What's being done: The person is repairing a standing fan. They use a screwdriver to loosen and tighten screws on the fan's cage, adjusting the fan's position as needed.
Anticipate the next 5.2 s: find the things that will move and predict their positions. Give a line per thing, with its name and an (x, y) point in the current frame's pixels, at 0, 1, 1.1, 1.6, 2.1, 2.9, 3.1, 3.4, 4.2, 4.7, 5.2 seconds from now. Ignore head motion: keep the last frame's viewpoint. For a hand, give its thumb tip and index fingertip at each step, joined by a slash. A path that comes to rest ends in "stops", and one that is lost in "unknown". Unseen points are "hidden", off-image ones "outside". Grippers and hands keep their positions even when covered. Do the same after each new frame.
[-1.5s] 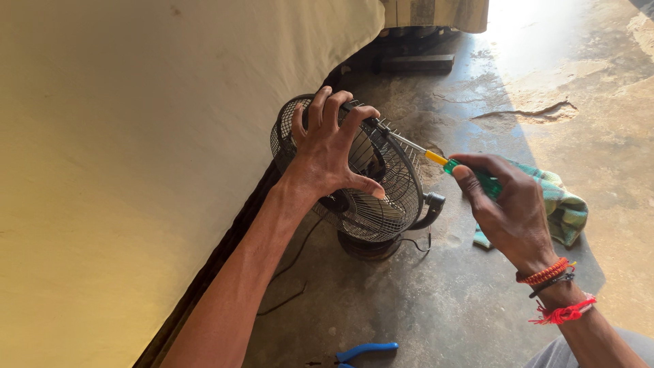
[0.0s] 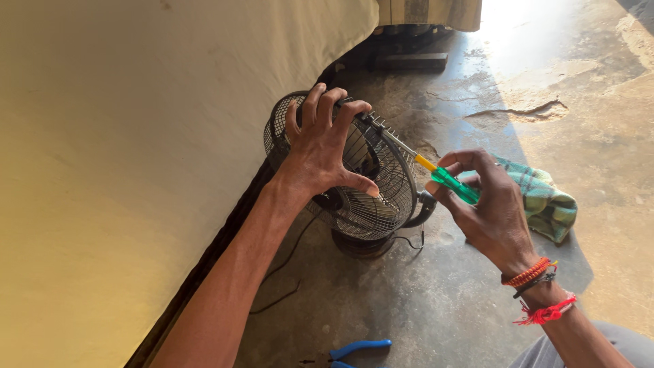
right hand: (431, 188)/(447, 162) (436, 182)/(441, 156) (434, 185)/(438, 162) (438, 182)/(440, 162) (444, 177)/(442, 163) (430, 187)/(441, 160) (430, 184)/(438, 161) (425, 187)/(439, 160) (438, 178)/(446, 156) (433, 183)/(443, 159) (433, 186)/(443, 160)

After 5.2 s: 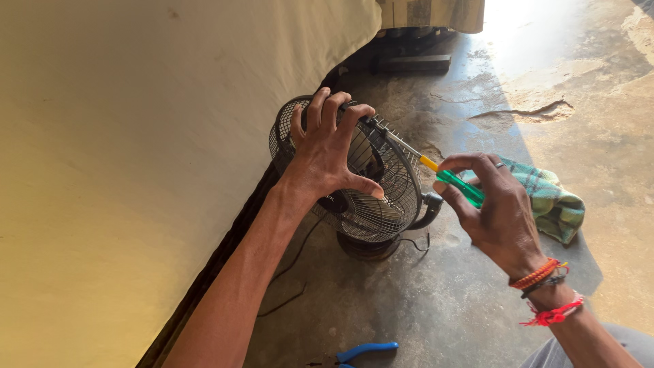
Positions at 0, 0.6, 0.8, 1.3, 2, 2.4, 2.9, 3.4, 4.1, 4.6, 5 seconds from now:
right hand: (437, 189)/(446, 162) (439, 188)/(451, 159) (444, 183)/(448, 162) (445, 179)/(450, 161) (441, 183)/(450, 162) (444, 175)/(447, 158) (436, 185)/(450, 162) (444, 181)/(454, 158) (453, 177)/(451, 169) (454, 174)/(448, 166) (446, 180)/(450, 163)

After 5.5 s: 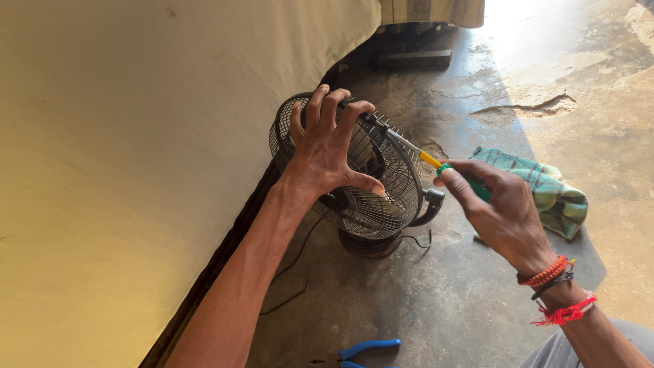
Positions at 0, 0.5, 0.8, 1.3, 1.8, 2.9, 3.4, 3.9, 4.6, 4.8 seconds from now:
right hand: (443, 180)/(445, 162) (443, 181)/(443, 165) (437, 188)/(445, 161) (460, 169)/(456, 158) (445, 178)/(444, 161) (446, 181)/(447, 159) (454, 172)/(454, 157) (455, 176)/(455, 160) (456, 180)/(461, 154) (462, 175)/(462, 157)

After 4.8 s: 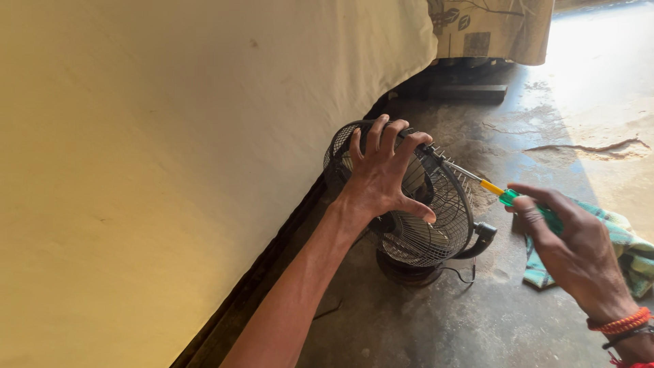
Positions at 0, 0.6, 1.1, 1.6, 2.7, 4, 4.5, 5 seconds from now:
green and yellow screwdriver: (502, 193) (500, 198) (499, 195) (496, 197) (488, 205) (501, 196) (500, 195) (505, 191)
right hand: (516, 212)/(515, 193) (517, 213)/(514, 203) (516, 212)/(516, 197) (516, 214)/(508, 211) (501, 216)/(490, 198) (515, 212)/(514, 191) (519, 213)/(517, 193) (524, 215)/(528, 191)

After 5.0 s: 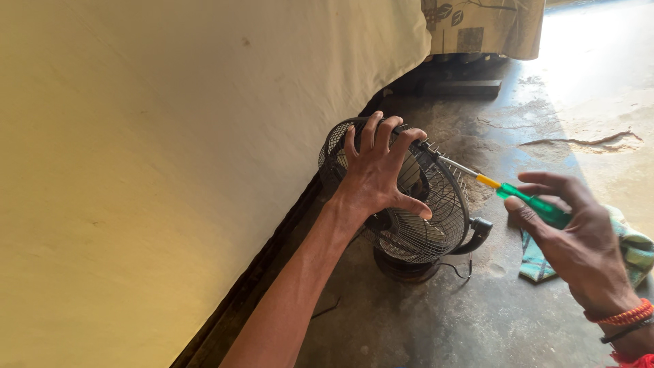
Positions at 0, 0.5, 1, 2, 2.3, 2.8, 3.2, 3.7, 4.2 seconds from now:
right hand: (518, 210)/(522, 186) (516, 205)/(527, 178) (520, 202)/(527, 176) (519, 202)/(529, 176) (520, 203)/(529, 175) (517, 201)/(520, 181) (524, 203)/(515, 187) (517, 202)/(522, 179) (518, 201)/(516, 186)

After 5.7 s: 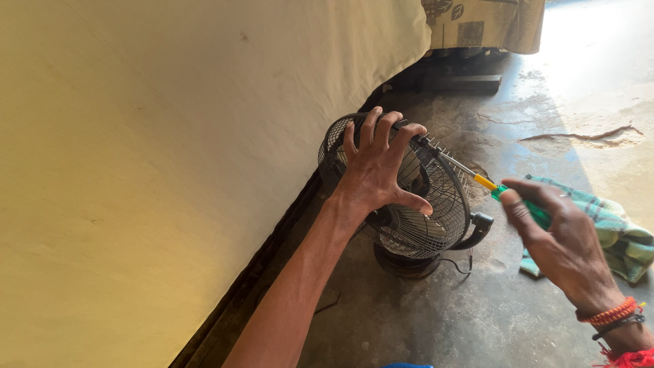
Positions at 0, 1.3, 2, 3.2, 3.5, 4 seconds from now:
right hand: (507, 208)/(508, 198) (524, 198)/(507, 190) (514, 202)/(531, 179) (509, 203)/(509, 187) (501, 207)/(525, 177) (500, 206)/(525, 183)

